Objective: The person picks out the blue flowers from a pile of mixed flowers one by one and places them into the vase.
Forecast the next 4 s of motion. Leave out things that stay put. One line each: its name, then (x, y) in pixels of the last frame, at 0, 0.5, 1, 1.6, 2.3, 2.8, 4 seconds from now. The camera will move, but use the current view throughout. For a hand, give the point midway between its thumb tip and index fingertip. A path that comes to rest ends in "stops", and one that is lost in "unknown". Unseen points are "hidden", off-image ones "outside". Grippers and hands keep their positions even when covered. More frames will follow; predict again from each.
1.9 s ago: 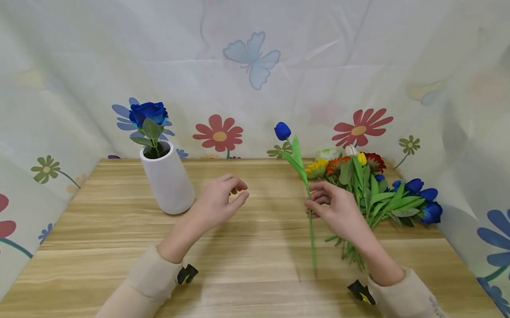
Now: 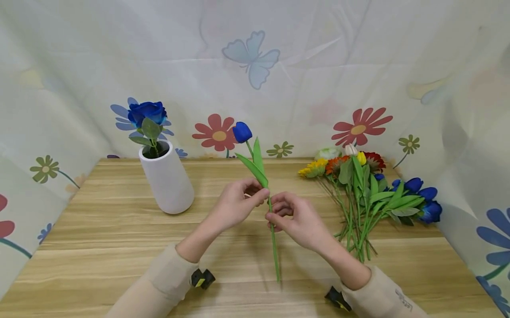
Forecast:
left hand: (271, 192) (271, 191) (272, 189) (273, 189) (271, 189) (266, 186) (255, 178)
right hand: (271, 210) (272, 214) (270, 214) (270, 214) (274, 210) (290, 213) (322, 207)

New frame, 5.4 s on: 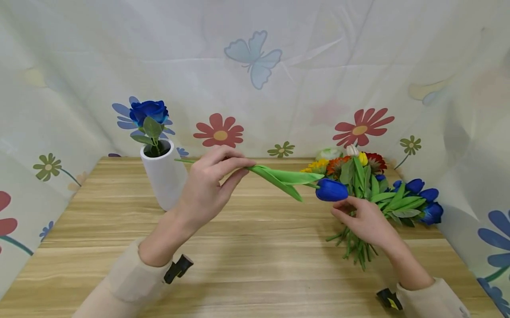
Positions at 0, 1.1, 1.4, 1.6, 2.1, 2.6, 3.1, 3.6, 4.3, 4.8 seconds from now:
blue tulip with green leaves: (265, 171) (236, 143) (224, 135) (215, 133) (206, 131) (198, 122) (191, 119) (187, 125) (180, 134) (178, 135)
blue tulip with green leaves: (375, 196) (375, 196) (375, 196) (375, 196) (375, 196) (375, 196) (375, 196) (375, 196) (369, 204) (369, 205)
left hand: (256, 169) (229, 142) (217, 136) (211, 135) (203, 132) (197, 128) (189, 126) (186, 131) (178, 143) (183, 139)
right hand: (334, 208) (336, 208) (340, 208) (345, 207) (359, 210) (365, 213) (368, 212) (370, 215) (367, 227) (367, 219)

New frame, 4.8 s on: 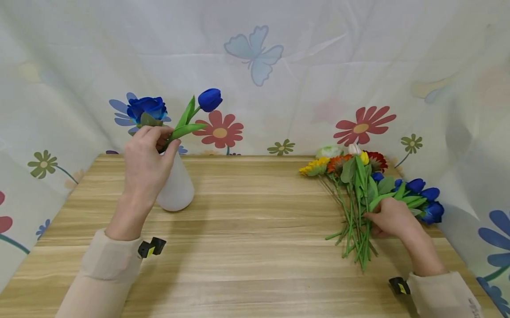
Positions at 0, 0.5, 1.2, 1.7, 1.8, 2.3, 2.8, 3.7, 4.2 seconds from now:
blue tulip with green leaves: (177, 133) (172, 132) (171, 130) (167, 131) stops
left hand: (182, 138) (177, 141) (176, 134) (170, 133) (169, 134) (168, 134) (168, 135) (184, 138) (201, 149)
right hand: (368, 219) (372, 225) (372, 217) (374, 219) (373, 219) (372, 217) (374, 221) (380, 217) unknown

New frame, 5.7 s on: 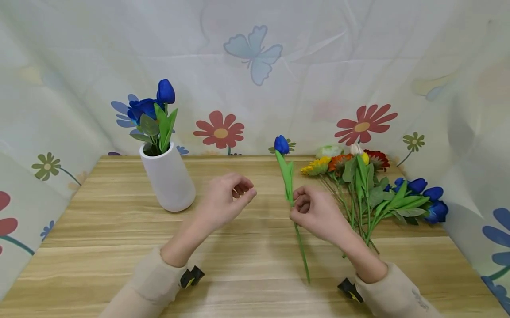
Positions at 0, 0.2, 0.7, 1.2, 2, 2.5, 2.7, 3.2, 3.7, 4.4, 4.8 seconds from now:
blue tulip with green leaves: (290, 194) (282, 194) (271, 192) (265, 187) (261, 183) (263, 183) (264, 183) (261, 181) (256, 177) (253, 176) (256, 172)
left hand: (258, 191) (263, 192) (273, 194) (272, 192) (268, 186) (269, 186) (270, 186) (267, 183) (261, 180) (257, 178) (259, 174)
right hand: (296, 205) (287, 205) (277, 206) (270, 204) (265, 216) (263, 216) (263, 216) (275, 204) (292, 199) (315, 193) (320, 194)

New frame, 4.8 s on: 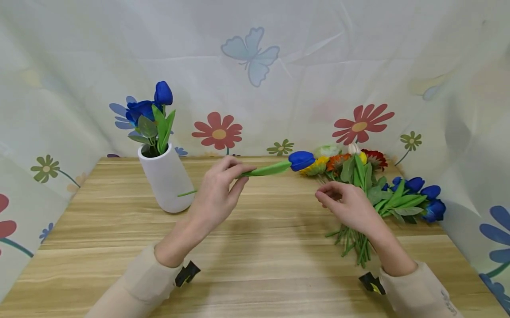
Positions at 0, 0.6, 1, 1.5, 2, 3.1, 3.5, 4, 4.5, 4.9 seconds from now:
blue tulip with green leaves: (253, 172) (262, 170) (265, 175) (251, 160) (236, 142) (201, 120) (186, 116) (179, 120) (173, 128) (174, 131)
left hand: (257, 174) (263, 170) (264, 171) (252, 158) (237, 143) (206, 121) (193, 118) (184, 122) (178, 131) (180, 134)
right hand: (318, 193) (319, 195) (319, 197) (318, 199) (318, 200) (321, 200) (325, 200) stops

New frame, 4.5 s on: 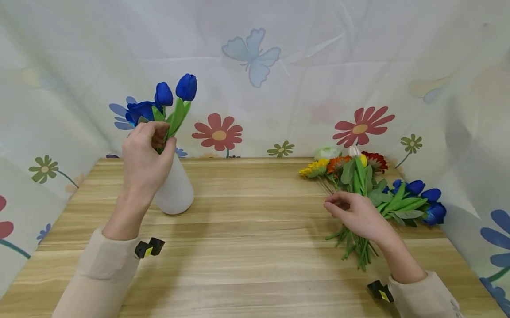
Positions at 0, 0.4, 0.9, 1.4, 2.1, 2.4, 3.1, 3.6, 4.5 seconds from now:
left hand: (178, 132) (180, 135) (178, 134) (174, 145) (175, 141) (174, 143) (171, 145) (172, 144) (193, 153)
right hand: (326, 201) (328, 202) (330, 202) (330, 204) (338, 204) (349, 209) (367, 217) (372, 220) (374, 224)

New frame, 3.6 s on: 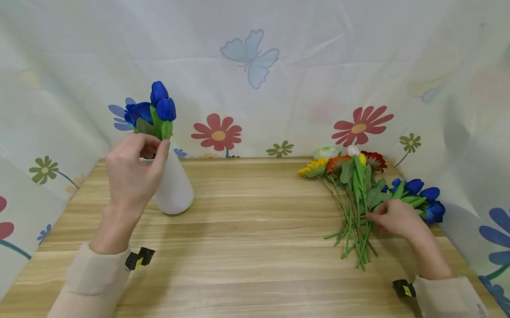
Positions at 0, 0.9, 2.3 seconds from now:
left hand: (171, 145) (192, 153) (203, 161)
right hand: (371, 219) (373, 223) (386, 222)

